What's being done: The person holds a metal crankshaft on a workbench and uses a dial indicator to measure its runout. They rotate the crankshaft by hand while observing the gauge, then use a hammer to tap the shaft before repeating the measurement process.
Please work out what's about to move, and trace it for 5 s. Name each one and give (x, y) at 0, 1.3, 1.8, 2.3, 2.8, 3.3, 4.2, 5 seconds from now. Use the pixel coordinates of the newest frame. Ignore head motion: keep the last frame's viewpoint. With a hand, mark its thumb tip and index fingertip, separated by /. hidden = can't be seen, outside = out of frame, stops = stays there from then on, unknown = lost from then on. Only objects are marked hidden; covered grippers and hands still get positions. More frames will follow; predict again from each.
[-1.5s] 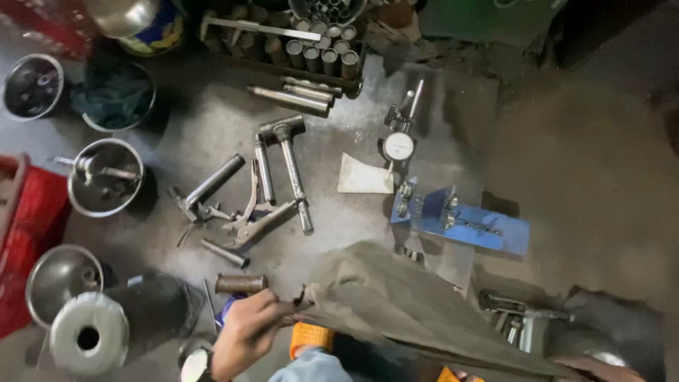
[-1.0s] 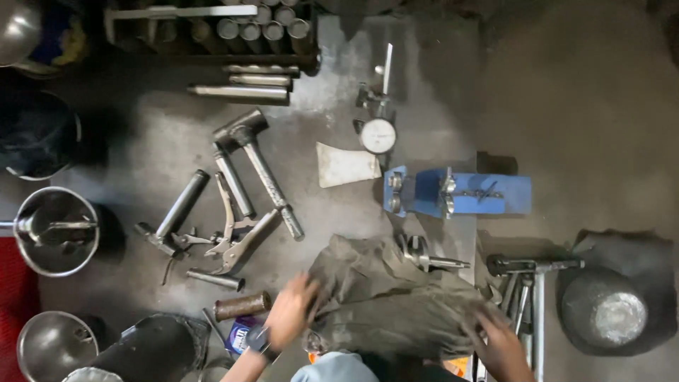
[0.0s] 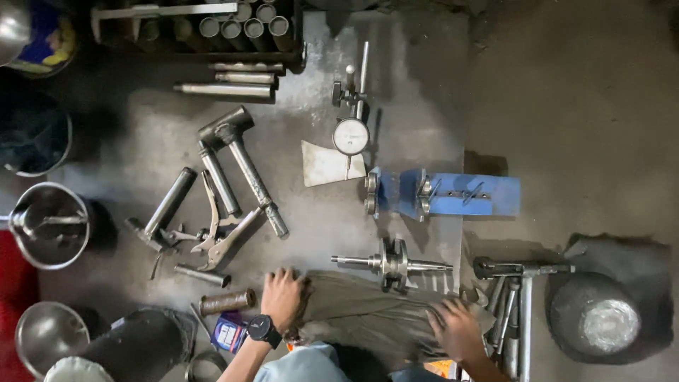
steel crankshaft with connecting rod: (393, 264) (419, 287) (417, 195) (410, 189) (401, 198) stops
left hand: (300, 289)/(299, 276) (356, 281)/(371, 271) (356, 199)/(362, 201) (359, 193)/(363, 200) (372, 217)/(369, 201) (371, 217)/(365, 193) (360, 221)/(359, 201) (362, 229)/(362, 214)
right hand: (431, 317)/(434, 303) (482, 308)/(481, 282) (472, 206)/(473, 184) (452, 201)/(456, 181) (475, 189)/(460, 210) (458, 203)/(455, 208) (456, 213)/(458, 195) (468, 198)/(458, 199)

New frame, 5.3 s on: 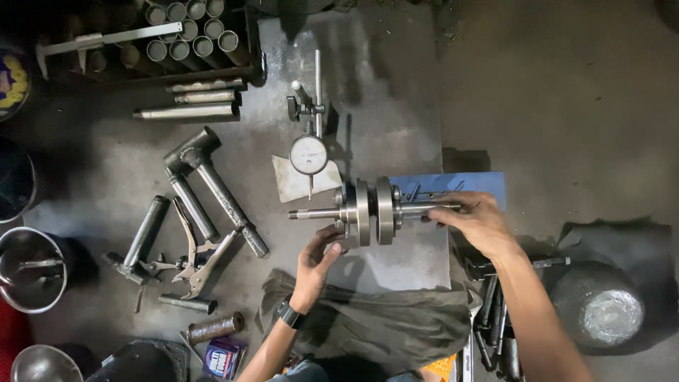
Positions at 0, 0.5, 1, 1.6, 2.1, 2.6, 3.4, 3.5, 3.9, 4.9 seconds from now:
left hand: (338, 247)/(338, 228) (338, 247)/(339, 228) (337, 246)/(338, 227) (337, 246)/(339, 228) (336, 245)/(338, 227) (321, 234)/(323, 222) (315, 220)/(322, 214) (314, 221)/(322, 213) (313, 222)/(321, 213) (320, 215)/(324, 205)
right hand: (433, 214)/(432, 205) (433, 206)/(431, 212) (436, 209)/(430, 197) (430, 220)/(430, 201) (433, 207)/(431, 213) (431, 217)/(431, 200) (430, 218)/(429, 200) (429, 218)/(428, 201) (428, 221)/(428, 204) (408, 204)/(417, 183)

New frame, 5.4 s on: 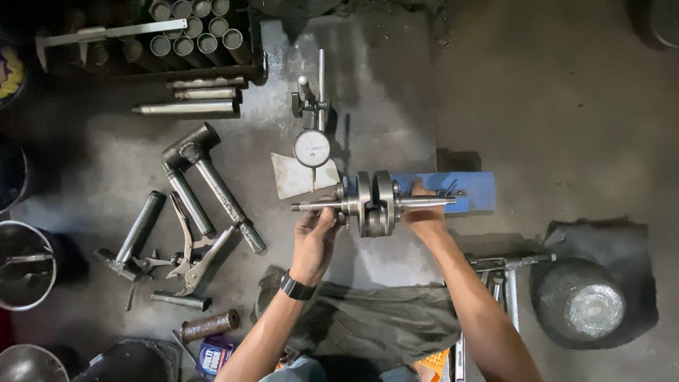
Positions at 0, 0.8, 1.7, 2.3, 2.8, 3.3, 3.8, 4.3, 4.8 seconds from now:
left hand: (327, 211)/(332, 202) (327, 211)/(330, 200) (323, 210)/(326, 200) (338, 222)/(339, 201) (346, 226)/(342, 207) (345, 226)/(344, 206) (341, 223)/(336, 205) (341, 224)/(338, 205) (344, 228)/(337, 205)
right hand: (413, 199)/(418, 180) (391, 214)/(386, 178) (467, 173)/(444, 186) (432, 210)/(432, 201) (447, 186)/(435, 206) (425, 212)/(425, 193) (427, 204)/(427, 199) (433, 191)/(427, 204) (428, 207)/(424, 187)

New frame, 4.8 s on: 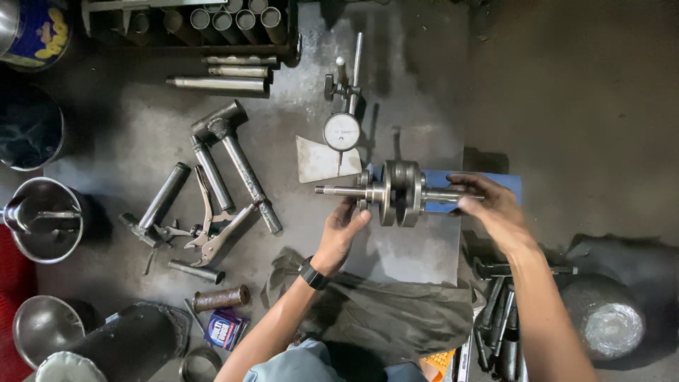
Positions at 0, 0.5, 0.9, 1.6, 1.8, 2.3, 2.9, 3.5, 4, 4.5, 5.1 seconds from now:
right hand: (455, 202)/(452, 182) (456, 200)/(457, 196) (462, 192)/(454, 198) (476, 188)/(459, 175) (453, 214)/(449, 204) (439, 203)/(446, 202) (465, 178)/(464, 189) (455, 194)/(453, 197) (472, 186)/(458, 195) (452, 203)/(453, 190) (454, 192)/(451, 195)

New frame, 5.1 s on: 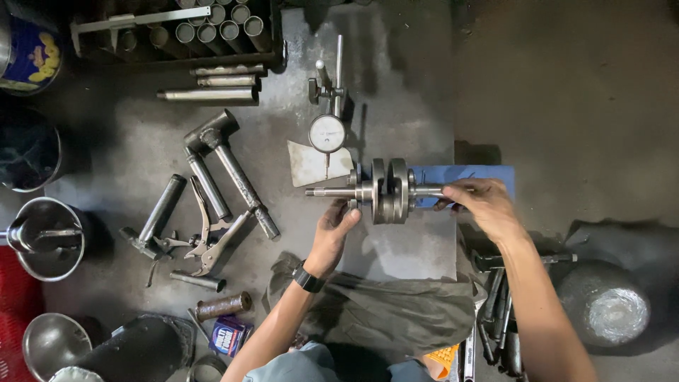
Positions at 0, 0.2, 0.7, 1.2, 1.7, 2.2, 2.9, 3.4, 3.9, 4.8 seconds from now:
left hand: (356, 213)/(351, 192) (357, 213)/(352, 193) (355, 213)/(351, 192) (355, 214)/(348, 196) (354, 212)/(348, 191) (338, 197)/(344, 189) (338, 200)/(344, 193) (339, 198)/(344, 187) (357, 215)/(348, 194) (359, 217)/(350, 194)
right hand: (446, 190)/(443, 194) (446, 198)/(447, 190) (464, 171)/(457, 174) (423, 191)/(421, 179) (450, 194)/(462, 165) (392, 204)/(398, 167) (403, 205)/(407, 172) (448, 187)/(447, 203) (440, 211)/(439, 179) (458, 182)/(447, 201)

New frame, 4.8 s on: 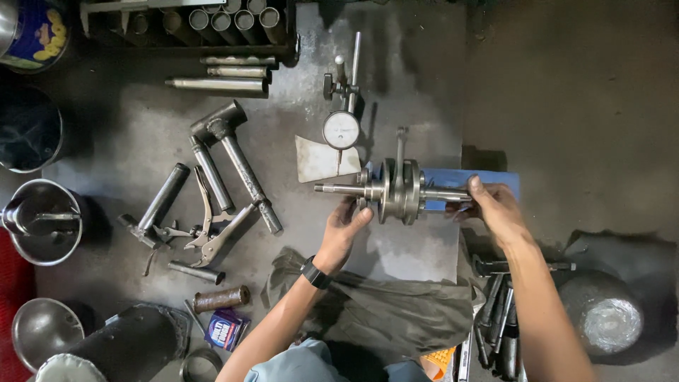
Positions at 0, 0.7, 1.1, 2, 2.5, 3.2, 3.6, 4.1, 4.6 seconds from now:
left hand: (367, 214)/(357, 191) (354, 209)/(360, 194) (360, 212)/(359, 196) (366, 218)/(356, 198) stops
right hand: (467, 183)/(454, 201) (462, 188)/(458, 193) (454, 204)/(455, 194) (455, 204)/(456, 194) (427, 215)/(426, 174) (416, 202)/(407, 171) (419, 206)/(409, 173) (413, 199)/(404, 168) (416, 205)/(406, 171)

